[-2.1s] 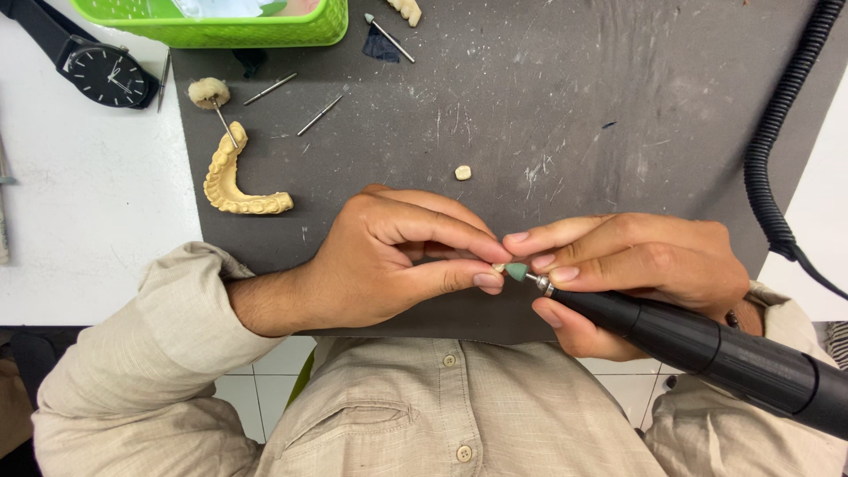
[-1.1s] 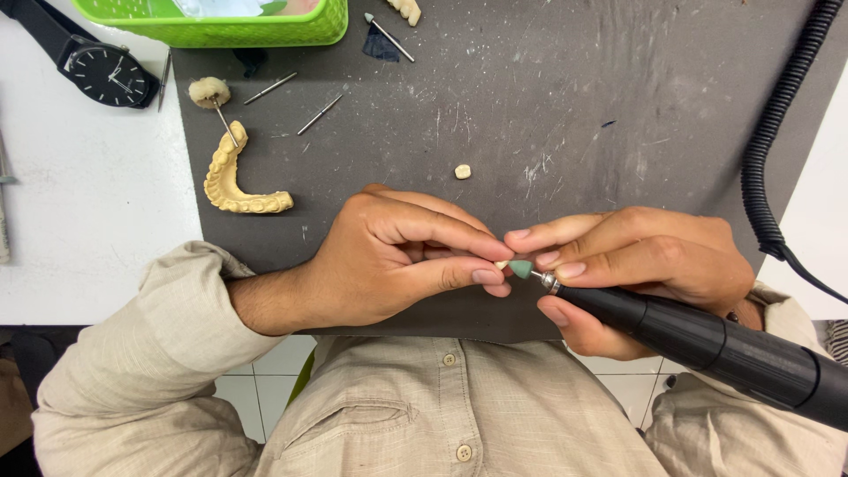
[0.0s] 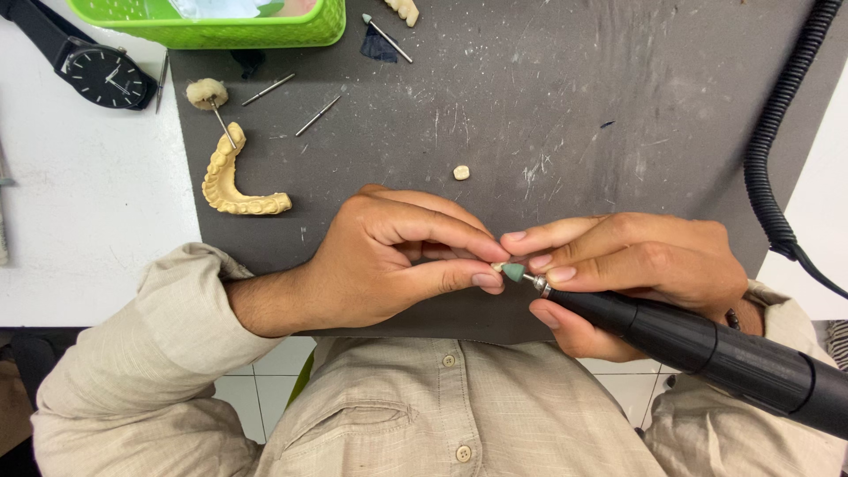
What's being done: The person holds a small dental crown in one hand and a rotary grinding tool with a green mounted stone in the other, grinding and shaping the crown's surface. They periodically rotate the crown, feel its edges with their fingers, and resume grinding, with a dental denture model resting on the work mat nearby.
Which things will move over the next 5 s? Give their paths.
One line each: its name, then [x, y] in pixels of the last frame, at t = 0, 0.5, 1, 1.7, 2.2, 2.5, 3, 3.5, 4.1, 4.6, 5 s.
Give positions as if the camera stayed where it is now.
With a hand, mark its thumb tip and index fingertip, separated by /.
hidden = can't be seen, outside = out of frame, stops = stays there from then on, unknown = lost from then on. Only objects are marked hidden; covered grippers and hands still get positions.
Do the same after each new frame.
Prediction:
small ivory dental crown: [497, 266] [497, 262] [496, 243] [494, 216] [497, 239] [497, 241] [496, 245] [499, 255] [498, 266] stops
black rotary grinder with green stone tip: [686, 342] [688, 343] [673, 342] [637, 283] [628, 293] [632, 293] [622, 307] [611, 321] [677, 331] [673, 337] [670, 341]
left hand: [484, 275]/[495, 259] [481, 269]/[496, 255] [482, 266]/[494, 250] [476, 226]/[488, 209] [479, 246]/[493, 233] [476, 241]/[496, 224] [480, 246]/[488, 208] [486, 265]/[492, 249] [485, 278]/[481, 260] stops
right hand: [530, 299]/[556, 274] [536, 295]/[565, 265] [524, 301]/[546, 271] [522, 222]/[556, 180] [520, 243]/[550, 198] [519, 243]/[558, 195] [516, 261]/[561, 221] [512, 271]/[557, 248] [538, 305]/[567, 275] [533, 302]/[549, 279] [528, 301]/[546, 281]

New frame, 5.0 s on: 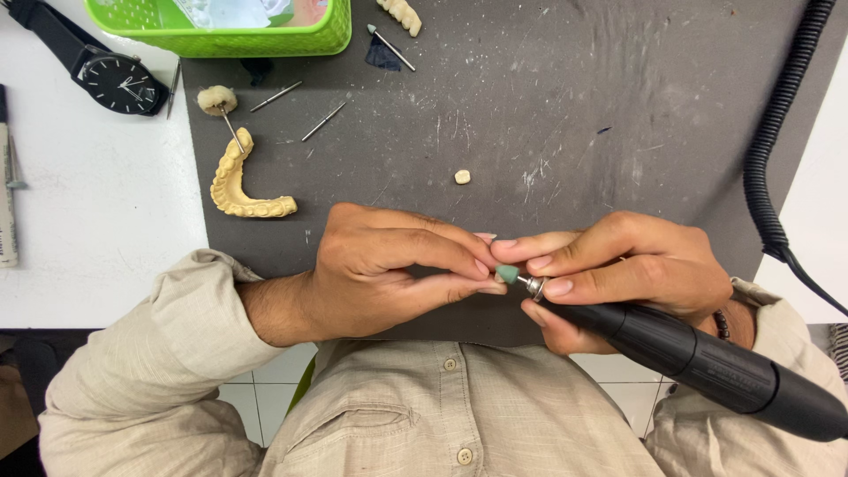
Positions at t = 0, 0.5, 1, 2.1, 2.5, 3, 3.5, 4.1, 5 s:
small ivory dental crown: [498, 278] [499, 271] [503, 258] [502, 264] [504, 258] [505, 269] [507, 280] stops
black rotary grinder with green stone tip: [674, 347] [676, 346] [686, 332] [627, 330] [629, 327] [633, 341] [634, 342] [632, 337] [692, 328]
left hand: [486, 288]/[482, 269] [483, 279]/[481, 265] [487, 267]/[486, 253] [488, 273]/[496, 239] [485, 266]/[495, 239] [487, 277]/[505, 264] [488, 288]/[500, 268] [487, 289]/[487, 272] [490, 294]/[482, 277]
right hand: [531, 308]/[549, 288] [537, 303]/[564, 278] [545, 294]/[569, 263] [518, 287]/[554, 247] [522, 284]/[560, 245] [524, 295]/[562, 258] [523, 300]/[573, 259] [523, 290]/[563, 254] [546, 313]/[562, 282]

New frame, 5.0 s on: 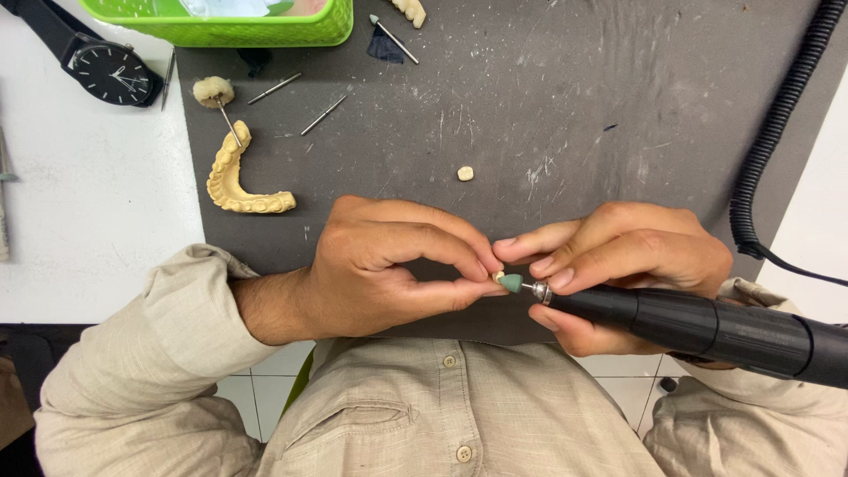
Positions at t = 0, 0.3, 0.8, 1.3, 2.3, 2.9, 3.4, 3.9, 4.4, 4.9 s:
black rotary grinder with green stone tip: [686, 325] [686, 326] [673, 340] [677, 342] [671, 355] [689, 340] [684, 342] [670, 337] [657, 332] [655, 338]
left hand: [487, 289]/[479, 272] [486, 286]/[474, 270] [482, 285]/[473, 272] [487, 295]/[472, 278] [487, 299]/[468, 284] [488, 296]/[488, 266] [493, 296]/[496, 267] [490, 295]/[497, 267] [493, 290]/[502, 259] [488, 284]/[492, 260]
right hand: [542, 309]/[559, 278] [549, 312]/[571, 276] [529, 322]/[544, 294] [527, 305]/[552, 275] [526, 317]/[550, 282] [582, 332]/[613, 266] [589, 332]/[620, 259] [550, 313]/[586, 257] [531, 291]/[575, 245] [531, 296]/[573, 255]

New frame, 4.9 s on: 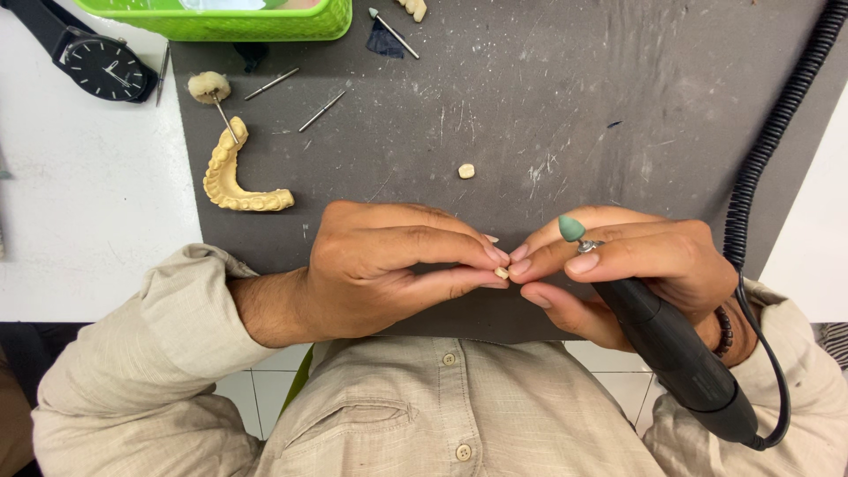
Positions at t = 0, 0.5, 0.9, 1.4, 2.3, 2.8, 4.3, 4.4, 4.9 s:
small ivory dental crown: [501, 273] [502, 256] [497, 244] [504, 254] [513, 248] hidden hidden hidden hidden
black rotary grinder with green stone tip: [657, 334] [648, 329] [642, 321] [669, 324] [702, 260] [693, 269] [692, 276] [689, 279] [686, 281]
left hand: [489, 280]/[494, 255] [486, 261]/[498, 239] [485, 255]/[504, 229] [495, 262]/[511, 237] [503, 270]/[517, 240] [497, 275]/[513, 243] [497, 274]/[510, 247] stops
right hand: [532, 292]/[575, 251] [526, 282]/[568, 241] [528, 274]/[566, 234] [559, 303]/[566, 247] [564, 272]/[573, 244] [550, 276]/[560, 248] [549, 280]/[563, 254] stops

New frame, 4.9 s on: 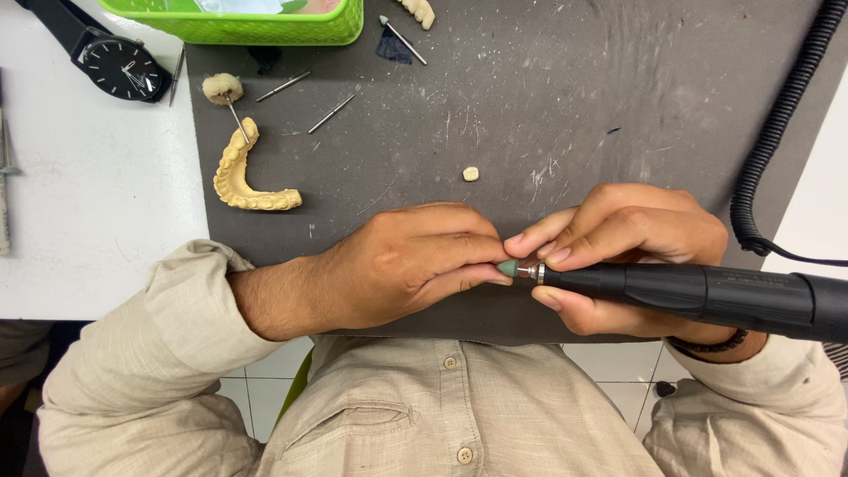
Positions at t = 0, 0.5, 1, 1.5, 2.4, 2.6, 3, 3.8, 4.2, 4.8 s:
small ivory dental crown: hidden [507, 272] [508, 270] [501, 259] [500, 270] [506, 288] [507, 286] [496, 277] [499, 296] [483, 239]
black rotary grinder with green stone tip: [684, 290] [696, 290] [700, 295] [662, 298] [634, 332] [629, 336] [631, 340] [641, 328] [648, 332] [669, 282]
left hand: [495, 286]/[508, 259] [499, 288]/[505, 262] [497, 286]/[506, 260] [498, 273]/[492, 249] [493, 290]/[493, 262] [505, 306]/[503, 278] [503, 302]/[500, 273] [492, 294]/[490, 272] [483, 317]/[494, 291] [482, 254]/[467, 235]
right hand: [548, 292]/[559, 266] [563, 293]/[579, 267] [571, 293]/[583, 268] [531, 270]/[551, 221] [524, 286]/[562, 251] [520, 296]/[557, 259] [519, 300]/[557, 265] [509, 291]/[536, 252] [519, 302]/[543, 267] [564, 237]/[559, 192]

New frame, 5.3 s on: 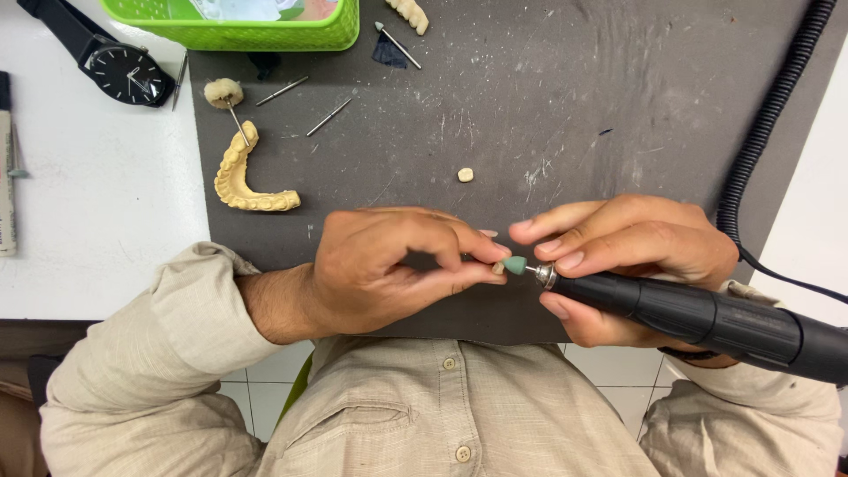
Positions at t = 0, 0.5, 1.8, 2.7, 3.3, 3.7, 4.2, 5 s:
black rotary grinder with green stone tip: [689, 314] [686, 312] [680, 319] [701, 309] [659, 307] [655, 303] [649, 309] [700, 325]
left hand: [485, 279]/[460, 259] [487, 279]/[424, 247] [484, 285]/[420, 253] [486, 292]/[406, 277] [493, 293]/[432, 282] [494, 287]/[425, 282] [495, 290]/[477, 261] [493, 287]/[491, 240]
right hand: [554, 301]/[569, 265] [549, 305]/[556, 269] [545, 312]/[553, 277] [593, 292]/[610, 239] [526, 281]/[547, 230] [527, 282]/[542, 226] [525, 276]/[551, 223] [566, 277]/[564, 241]

